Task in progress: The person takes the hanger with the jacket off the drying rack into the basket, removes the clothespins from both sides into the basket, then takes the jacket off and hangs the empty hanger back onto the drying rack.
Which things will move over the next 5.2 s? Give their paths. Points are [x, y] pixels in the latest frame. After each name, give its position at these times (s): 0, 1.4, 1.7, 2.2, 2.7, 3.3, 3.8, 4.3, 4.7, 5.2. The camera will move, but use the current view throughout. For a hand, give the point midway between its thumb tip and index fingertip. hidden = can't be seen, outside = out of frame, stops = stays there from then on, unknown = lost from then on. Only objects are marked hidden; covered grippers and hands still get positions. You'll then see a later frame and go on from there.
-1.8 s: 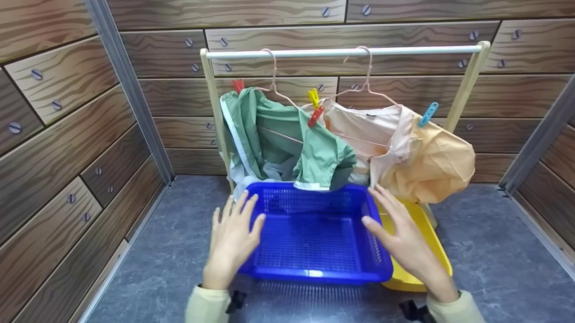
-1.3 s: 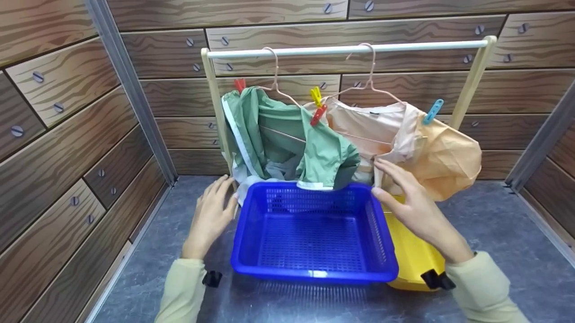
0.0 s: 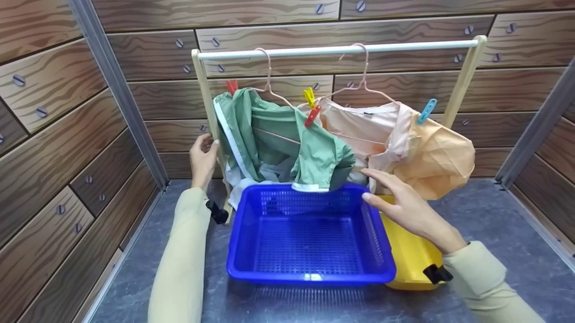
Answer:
green and white jacket: [280, 144] [280, 143] [280, 144] [290, 133] [308, 138] [315, 148] [308, 144] [307, 140] [316, 165] [318, 191]
pink wire hanger: [269, 95] [269, 95] [267, 94] [281, 81] [306, 86] [311, 100] [302, 92] [298, 81] [310, 113] [314, 151]
red clothespin: [312, 117] [313, 114] [313, 112] [333, 96] [364, 100] [372, 110] [365, 102] [373, 93] [386, 126] [381, 160]
red clothespin: [232, 87] [231, 87] [231, 88] [238, 77] [255, 84] [257, 103] [243, 98] [231, 87] [243, 117] [250, 154]
left hand: [226, 144] [226, 143] [226, 144] [226, 144] [225, 141] [242, 127] [227, 128] [213, 120] [222, 148] [229, 182]
right hand: [369, 187] [337, 140] [338, 138] [357, 123] [389, 126] [397, 133] [391, 125] [400, 122] [412, 152] [407, 184]

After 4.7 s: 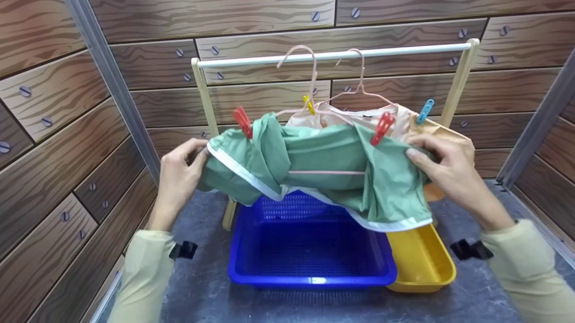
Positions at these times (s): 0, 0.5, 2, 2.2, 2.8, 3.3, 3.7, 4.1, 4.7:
green and white jacket: [314, 169] [317, 194] [314, 214] stops
pink wire hanger: [308, 118] [313, 155] [307, 188] [306, 188] [308, 189] [309, 194] [308, 190] stops
red clothespin: [382, 128] [379, 163] [373, 196] [372, 197] [371, 200] [372, 206] [375, 204] [383, 199] [393, 200]
red clothespin: [243, 123] [250, 159] [247, 195] stops
left hand: [221, 153] [229, 187] [230, 216] stops
right hand: [409, 154] [405, 185] [398, 214] [398, 214] [387, 200] [380, 211] [387, 211] [393, 208] [409, 208]

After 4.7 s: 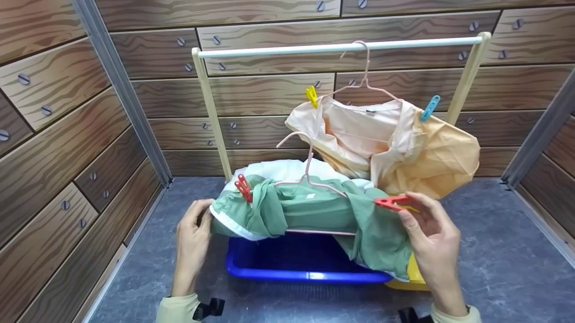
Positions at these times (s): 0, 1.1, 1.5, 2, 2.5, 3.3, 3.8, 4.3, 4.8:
red clothespin: [392, 203] [442, 216] [429, 222] [418, 265] stops
red clothespin: [243, 188] [242, 187] [241, 187] [243, 187] [243, 187] [245, 186] [244, 186] [242, 181] [239, 176]
right hand: [410, 206] [447, 215] [434, 222] [428, 221] [424, 212] [304, 199] [255, 183] [247, 189] [244, 186]

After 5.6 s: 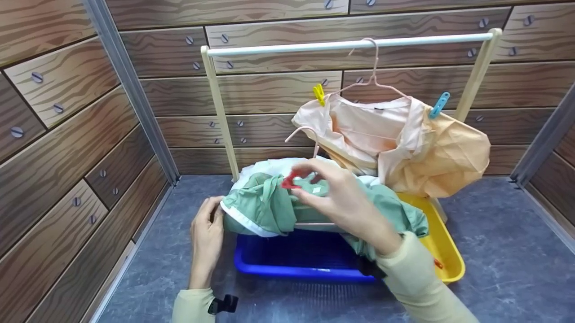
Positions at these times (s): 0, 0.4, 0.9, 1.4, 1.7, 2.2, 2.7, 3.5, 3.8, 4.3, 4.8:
green and white jacket: [314, 206] [317, 205] [318, 205] [319, 204] [319, 204] [319, 204] [318, 204] [322, 199] [325, 199] stops
red clothespin: [291, 180] [359, 190] [436, 211] [444, 226] [428, 267] stops
right hand: [300, 186] [369, 196] [442, 215] [447, 226] [441, 222] [396, 204] [379, 202] [421, 199] [426, 202] [432, 203] [431, 211]

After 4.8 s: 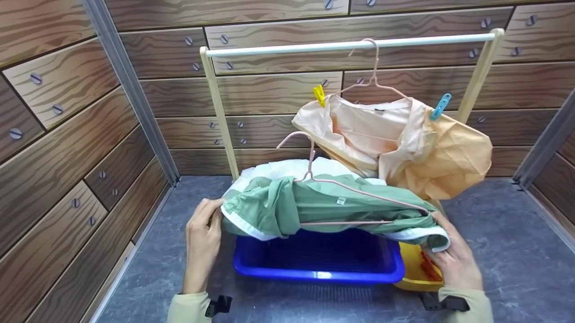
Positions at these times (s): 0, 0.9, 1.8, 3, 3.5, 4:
green and white jacket: [328, 202] [321, 204] [312, 200] [307, 211] stops
pink wire hanger: [310, 184] [305, 186] [297, 176] [315, 184] [317, 193] [318, 191]
right hand: [433, 213] [423, 214] [398, 217] [398, 218] [411, 227] [413, 231]

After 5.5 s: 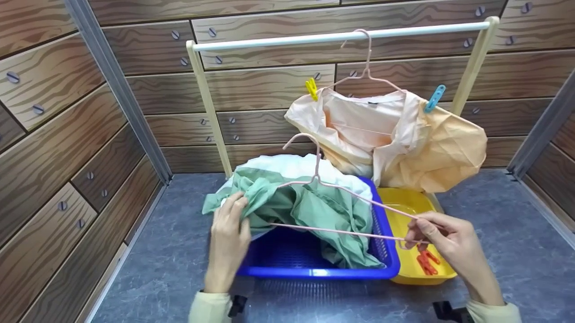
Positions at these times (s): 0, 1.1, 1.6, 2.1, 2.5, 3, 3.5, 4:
pink wire hanger: [316, 188] [331, 186] [340, 184] [348, 182] [349, 182] [359, 161] [357, 166] [354, 167]
left hand: [254, 211] [220, 206] [220, 210] [231, 209] [237, 211] [246, 211] [281, 228] [319, 246]
right hand: [419, 227] [433, 225] [440, 223] [445, 221] [445, 218] [451, 216] [453, 215] [446, 215]

